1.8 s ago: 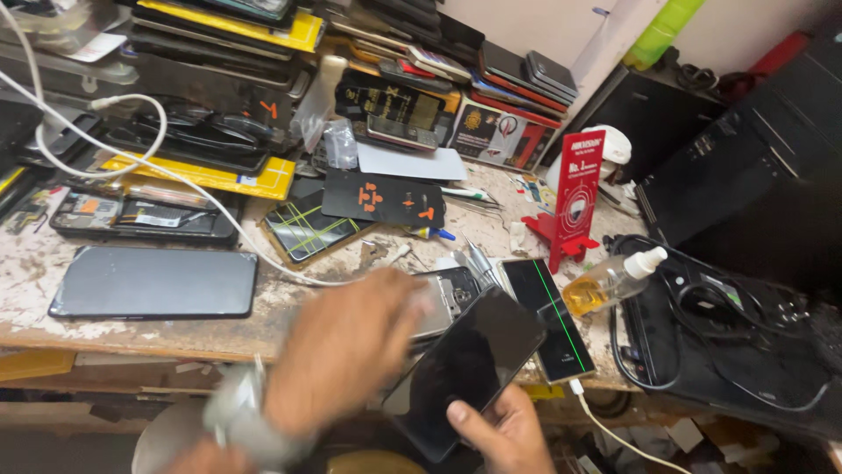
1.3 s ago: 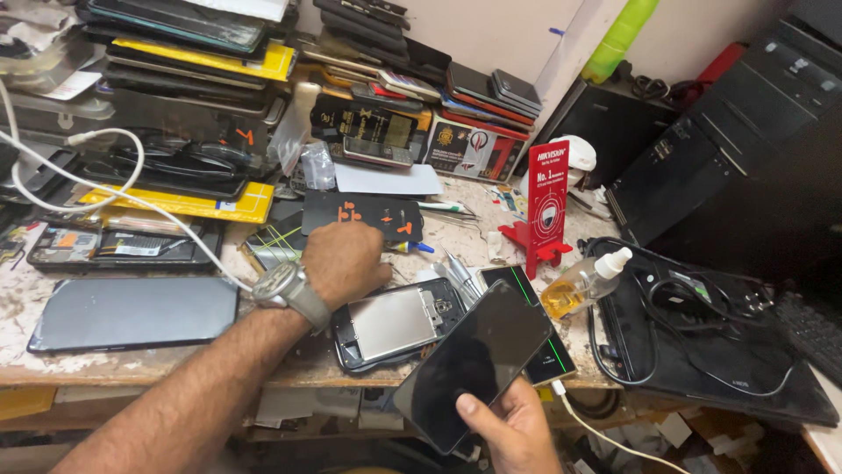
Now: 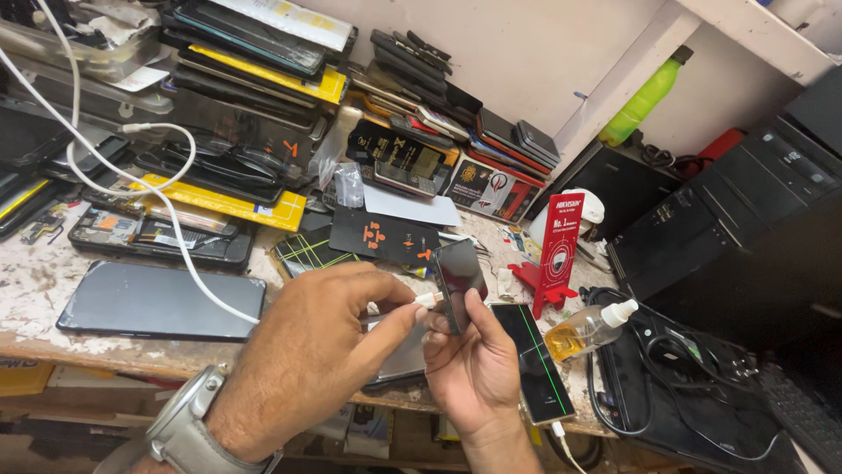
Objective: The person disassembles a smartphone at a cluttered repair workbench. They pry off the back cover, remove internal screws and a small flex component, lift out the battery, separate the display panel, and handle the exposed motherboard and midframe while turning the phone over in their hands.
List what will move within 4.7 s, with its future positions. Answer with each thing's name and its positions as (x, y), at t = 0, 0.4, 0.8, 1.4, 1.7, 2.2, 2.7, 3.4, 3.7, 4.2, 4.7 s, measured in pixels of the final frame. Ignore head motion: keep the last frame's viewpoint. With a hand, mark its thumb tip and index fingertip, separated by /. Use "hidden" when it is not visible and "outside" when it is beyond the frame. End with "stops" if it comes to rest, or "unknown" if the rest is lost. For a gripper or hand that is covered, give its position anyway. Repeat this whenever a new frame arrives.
black smartphone with open back: (460, 282) (479, 278) (469, 277) (487, 277) (484, 277) (463, 279) (478, 277) (462, 175) (451, 159) (442, 190) (438, 190)
white charging cable: (158, 194) (158, 200) (157, 206) (164, 212) (166, 211) (170, 207) (171, 206) (232, 193) (242, 192) stops
left hand: (409, 314)/(404, 302) (404, 320)/(390, 309) (406, 307)/(390, 318) (394, 311)/(382, 316) (399, 310)/(384, 322) (399, 311)/(382, 321) (401, 312)/(387, 323) (434, 153)/(438, 178) (417, 147)/(429, 155) (416, 166)/(427, 179) (410, 168)/(414, 186)
right hand: (478, 297)/(453, 300) (484, 297)/(471, 289) (480, 293)/(466, 288) (474, 300)/(472, 274) (474, 299)/(469, 274) (468, 295)/(454, 291) (464, 297)/(457, 273) (448, 199)/(443, 187) (458, 176)/(446, 167) (475, 193)/(450, 180) (470, 195)/(451, 181)

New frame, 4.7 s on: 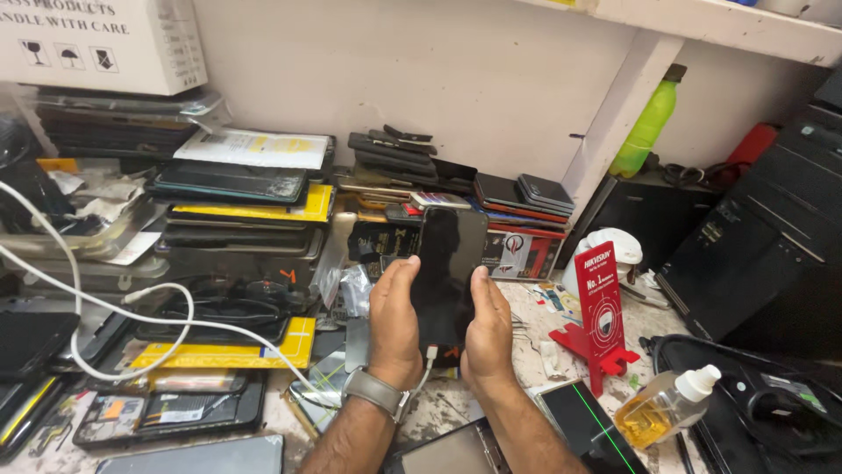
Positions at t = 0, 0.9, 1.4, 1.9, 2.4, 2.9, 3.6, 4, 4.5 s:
black smartphone with open back: (447, 275) (438, 278) (440, 274) (431, 278) (432, 277) (435, 281) (430, 275) stops
left hand: (412, 261)/(420, 279) (402, 267)/(414, 268) (403, 260)/(416, 262) (400, 261)/(417, 263) (401, 260)/(418, 265) (403, 259)/(412, 249) (392, 263)/(404, 268) stops
right hand: (483, 272)/(460, 258) (476, 273)/(446, 264) (476, 268)/(450, 263) (465, 269)/(443, 262) (464, 270)/(439, 265) (468, 266)/(450, 246) (465, 268)/(432, 264) stops

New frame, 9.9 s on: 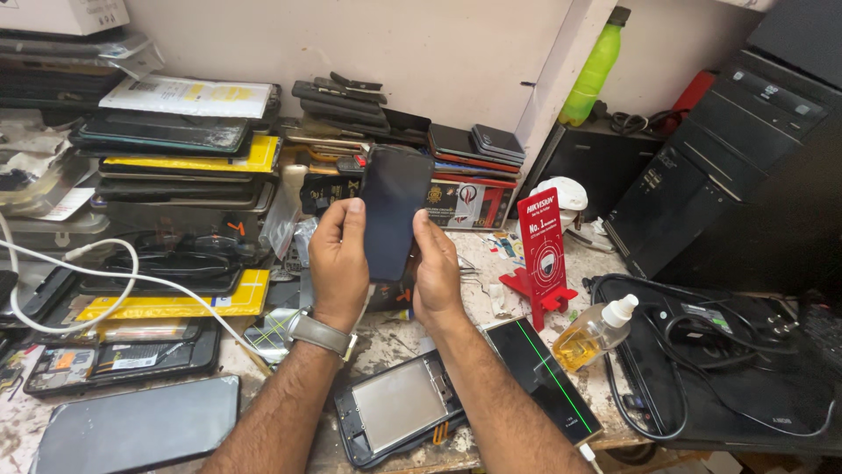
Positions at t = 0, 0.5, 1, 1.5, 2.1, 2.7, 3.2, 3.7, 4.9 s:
black smartphone with open back: (393, 213) (353, 205) (371, 235) (370, 234) (316, 200) (287, 199) (220, 194) (323, 217) (361, 241)
white charging cable: (187, 291) (176, 298) (175, 300) (175, 304) (172, 300) (184, 293) (167, 296) stops
silver phone battery with yellow edge: hidden (355, 224) (366, 253) (363, 254) (321, 216) (299, 216) (234, 205) (327, 234) (357, 260)
left hand: (356, 205)/(367, 215) (346, 200)/(385, 197) (348, 228)/(402, 234) (353, 225)/(395, 234) (303, 191)/(350, 177) (275, 194)/(303, 163) (180, 188)/(241, 150) (257, 185)/(366, 177) (316, 199)/(397, 217)
right hand: (423, 215)/(395, 215) (406, 227)/(382, 223) (401, 230)/(407, 220) (397, 228)/(401, 216) (355, 251)/(367, 255) (333, 292)/(352, 303) (331, 300)/(342, 278) (403, 230)/(402, 213) (412, 226)/(405, 213)

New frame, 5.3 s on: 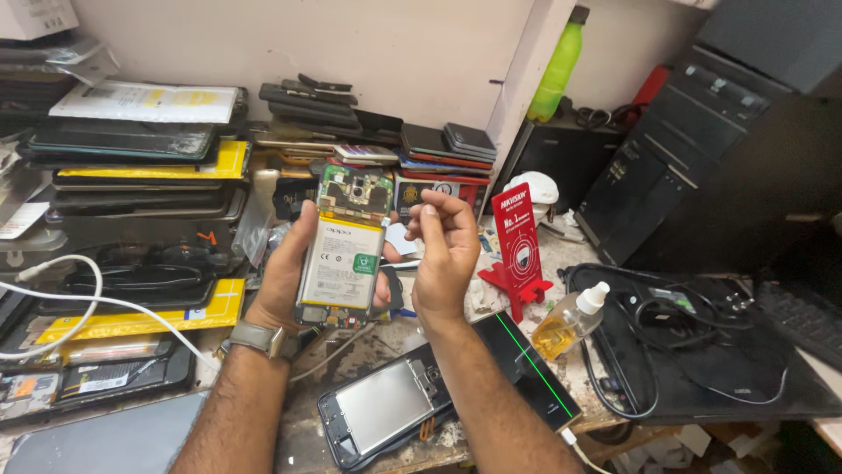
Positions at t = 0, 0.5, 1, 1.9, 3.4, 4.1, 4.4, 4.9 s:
black smartphone with open back: (345, 245) (351, 253) (365, 261) (371, 268) (368, 251) (401, 274) stops
silver phone battery with yellow edge: (342, 263) (346, 269) (360, 278) (366, 284) (367, 266) (397, 291) (398, 280) (403, 285)
left hand: (302, 199)/(384, 219) (310, 200)/(399, 221) (321, 202)/(415, 227) (332, 206)/(421, 235) (322, 202)/(402, 218) (373, 228)/(437, 251) (364, 224)/(430, 247) (369, 230)/(433, 250)
right hand: (426, 209)/(426, 198) (443, 348)/(441, 334) (448, 393)/(449, 385) (435, 397)/(436, 389) (431, 396)/(428, 384) (428, 281)/(432, 265) (417, 284)/(425, 261) (425, 276)/(428, 266)

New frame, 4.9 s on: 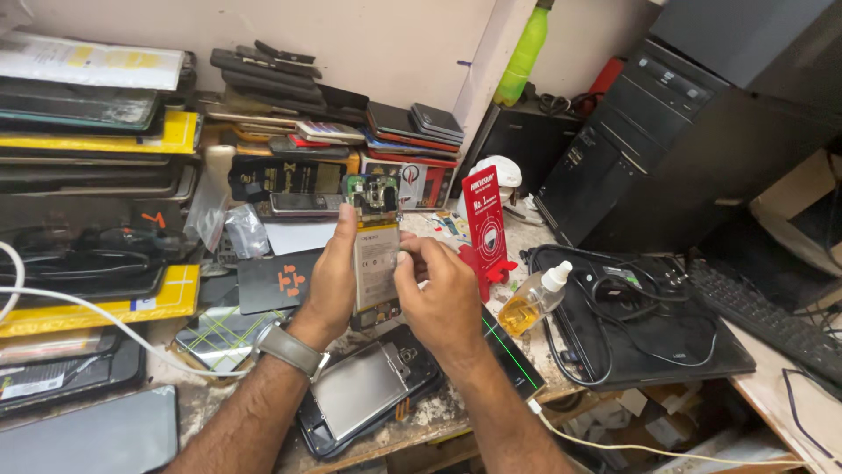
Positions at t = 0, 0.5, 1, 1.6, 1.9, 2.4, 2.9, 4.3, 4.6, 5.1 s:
black smartphone with open back: (374, 250) (376, 253) (385, 252) (381, 255) (385, 256) (375, 258) (379, 265) (341, 246) (341, 247) (367, 263)
silver phone battery with yellow edge: (376, 266) (376, 269) (384, 271) (379, 273) (383, 273) (373, 274) (378, 285) (377, 379) (376, 378) (382, 376)
left hand: (341, 210)/(405, 231) (348, 212)/(406, 233) (359, 217)/(412, 243) (358, 212)/(412, 240) (366, 219)/(409, 241) (362, 222)/(411, 234) (369, 228)/(413, 247) (272, 189)/(385, 212) (273, 188)/(384, 212) (310, 205)/(406, 231)
right hand: (400, 257)/(402, 247) (404, 257)/(410, 266) (411, 259)/(413, 268) (408, 257)/(409, 272) (408, 256)/(413, 265) (391, 259)/(404, 273) (402, 271)/(405, 287) (370, 354)/(359, 345) (367, 355)/(357, 345) (417, 281)/(418, 262)

